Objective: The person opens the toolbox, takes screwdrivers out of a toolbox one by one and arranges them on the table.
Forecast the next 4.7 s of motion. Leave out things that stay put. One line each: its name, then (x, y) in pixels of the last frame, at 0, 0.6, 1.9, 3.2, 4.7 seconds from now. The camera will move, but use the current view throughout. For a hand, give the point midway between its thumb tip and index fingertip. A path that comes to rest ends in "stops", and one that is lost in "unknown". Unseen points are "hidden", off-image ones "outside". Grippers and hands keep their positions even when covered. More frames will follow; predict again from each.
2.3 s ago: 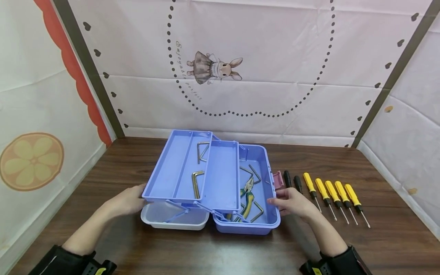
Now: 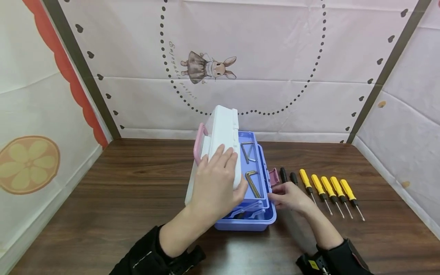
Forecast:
blue toolbox with white lid and pink handle: (232, 176) (232, 174) (240, 176) (244, 181) (243, 181)
left hand: (231, 164) (243, 171) (207, 162) (218, 167) (218, 167)
right hand: (258, 192) (249, 160) (259, 171) (273, 169) (264, 171)

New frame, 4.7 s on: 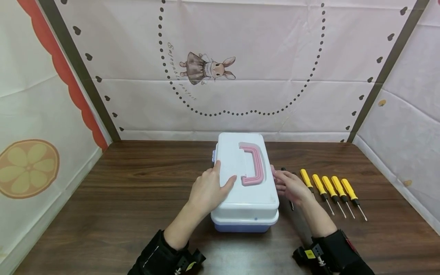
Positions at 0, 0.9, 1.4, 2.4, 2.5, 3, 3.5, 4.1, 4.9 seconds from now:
blue toolbox with white lid and pink handle: (244, 182) (244, 181) (244, 181) (243, 181) (243, 181) (243, 181) (235, 180) (235, 180) (239, 174)
left hand: (218, 168) (218, 168) (219, 168) (249, 194) (254, 199) (257, 202) (252, 210) (215, 198) (195, 181)
right hand: (264, 171) (264, 171) (264, 174) (254, 144) (251, 141) (241, 139) (249, 143) (267, 161) (269, 179)

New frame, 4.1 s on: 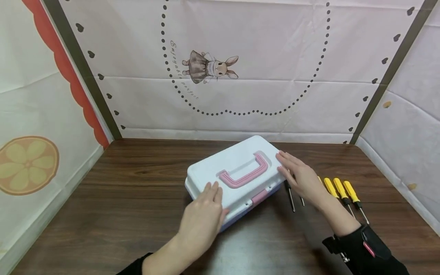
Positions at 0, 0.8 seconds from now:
left hand: (216, 198) (196, 180)
right hand: (269, 162) (270, 180)

